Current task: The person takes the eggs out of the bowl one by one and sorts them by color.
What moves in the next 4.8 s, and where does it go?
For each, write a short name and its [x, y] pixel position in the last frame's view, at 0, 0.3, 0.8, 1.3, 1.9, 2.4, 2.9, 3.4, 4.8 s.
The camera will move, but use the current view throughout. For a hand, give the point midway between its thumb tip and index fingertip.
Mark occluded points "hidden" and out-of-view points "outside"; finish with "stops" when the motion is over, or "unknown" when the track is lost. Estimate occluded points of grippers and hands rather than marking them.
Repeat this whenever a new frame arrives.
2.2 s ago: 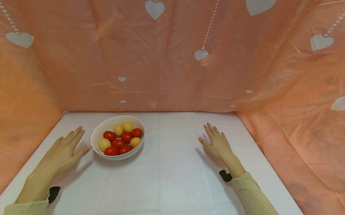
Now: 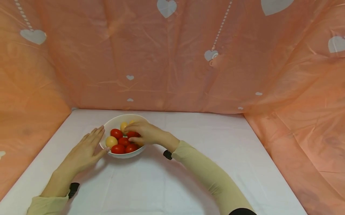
red egg: [118, 149] [118, 149] [118, 149] [117, 150] [118, 146] [128, 135] [148, 124] [165, 124] [169, 131]
right hand: [124, 137] [119, 146] [115, 151] [114, 151] [115, 147] [125, 136] [145, 124] [162, 122] [166, 128]

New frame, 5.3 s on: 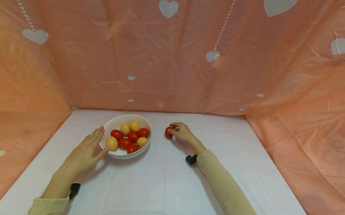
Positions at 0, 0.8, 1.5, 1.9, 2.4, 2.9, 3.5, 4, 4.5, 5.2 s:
red egg: [169, 133] [160, 131] stops
red egg: [143, 133] [143, 133] [143, 133] [143, 133] [142, 133] [142, 133] [141, 131] [147, 125] [166, 124] [171, 130]
right hand: [167, 128] [165, 126] [144, 126] [138, 132] [139, 135] [139, 136] [138, 133] [145, 126] [163, 125] [168, 130]

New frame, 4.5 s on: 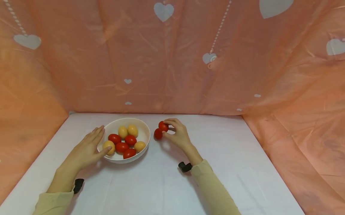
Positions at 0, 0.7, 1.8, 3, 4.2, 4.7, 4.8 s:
red egg: [163, 127] [169, 132] [168, 136] hidden [168, 134] stops
right hand: [161, 127] [166, 133] [165, 135] [152, 126] [127, 138] [125, 141] [125, 141]

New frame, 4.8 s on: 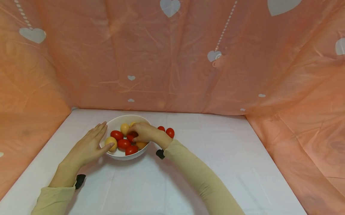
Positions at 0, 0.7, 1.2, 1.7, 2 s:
red egg: [132, 137] [132, 137] [131, 135] [134, 131] [145, 127]
right hand: [127, 138] [127, 138] [126, 136] [131, 133] [141, 128]

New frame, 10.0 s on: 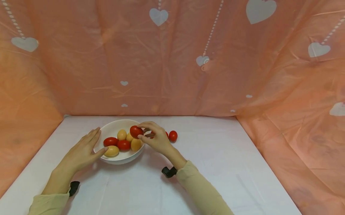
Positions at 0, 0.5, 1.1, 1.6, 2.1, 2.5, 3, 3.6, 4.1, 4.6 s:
red egg: [136, 131] [159, 126] [178, 126] [184, 129] [183, 135] stops
right hand: [136, 132] [158, 126] [177, 125] [183, 128] [182, 133] [181, 133] [181, 133] [181, 132] [175, 125] [154, 126]

